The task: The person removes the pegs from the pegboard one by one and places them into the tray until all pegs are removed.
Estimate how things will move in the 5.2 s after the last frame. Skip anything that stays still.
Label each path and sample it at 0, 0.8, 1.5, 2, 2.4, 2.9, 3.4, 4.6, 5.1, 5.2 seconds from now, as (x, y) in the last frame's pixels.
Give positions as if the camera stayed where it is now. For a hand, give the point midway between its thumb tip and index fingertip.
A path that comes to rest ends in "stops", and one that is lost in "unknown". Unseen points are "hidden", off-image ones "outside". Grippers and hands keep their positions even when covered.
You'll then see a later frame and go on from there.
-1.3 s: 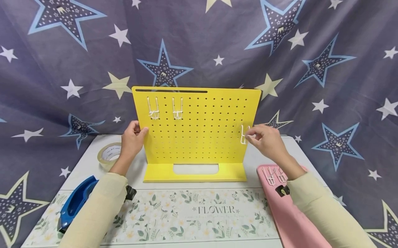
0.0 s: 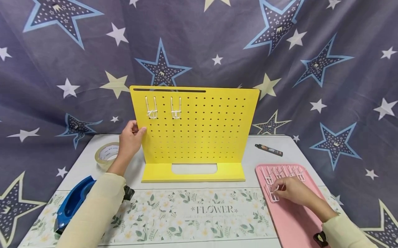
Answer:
white wire peg hook: (176, 109) (176, 109) (176, 109) (176, 109) (176, 109) (176, 109) (175, 109) (175, 109) (190, 115) (195, 117)
right hand: (268, 191) (271, 196) (268, 162) (239, 140) (213, 125) (184, 115) (172, 110) (171, 110) (186, 119) (191, 121)

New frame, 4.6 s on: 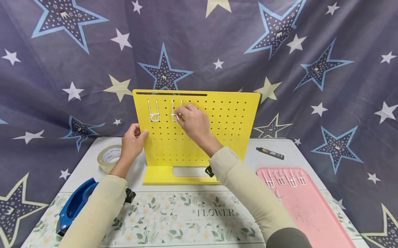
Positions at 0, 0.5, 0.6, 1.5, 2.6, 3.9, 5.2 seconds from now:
white wire peg hook: (177, 112) (192, 118) (196, 120) (244, 144) (292, 183) (290, 199) hidden
right hand: (173, 113) (187, 121) (193, 123) (242, 146) (288, 185) (288, 195) (230, 142)

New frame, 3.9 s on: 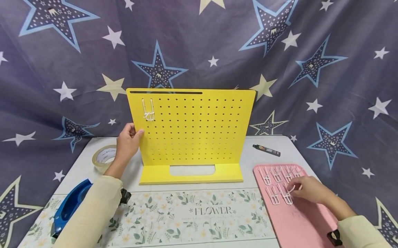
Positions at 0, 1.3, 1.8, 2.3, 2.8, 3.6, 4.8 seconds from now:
white wire peg hook: (149, 111) (149, 111) (149, 111) (149, 111) (147, 110) (147, 111) (199, 121)
right hand: (284, 192) (226, 140) (190, 123) (157, 114) (142, 113) (145, 112) (195, 124)

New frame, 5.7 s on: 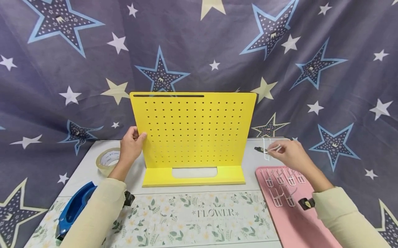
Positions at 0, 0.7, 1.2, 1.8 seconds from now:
white wire peg hook: (269, 149) (303, 178) (302, 195) (301, 196)
right hand: (264, 150) (299, 178) (298, 194) (296, 197)

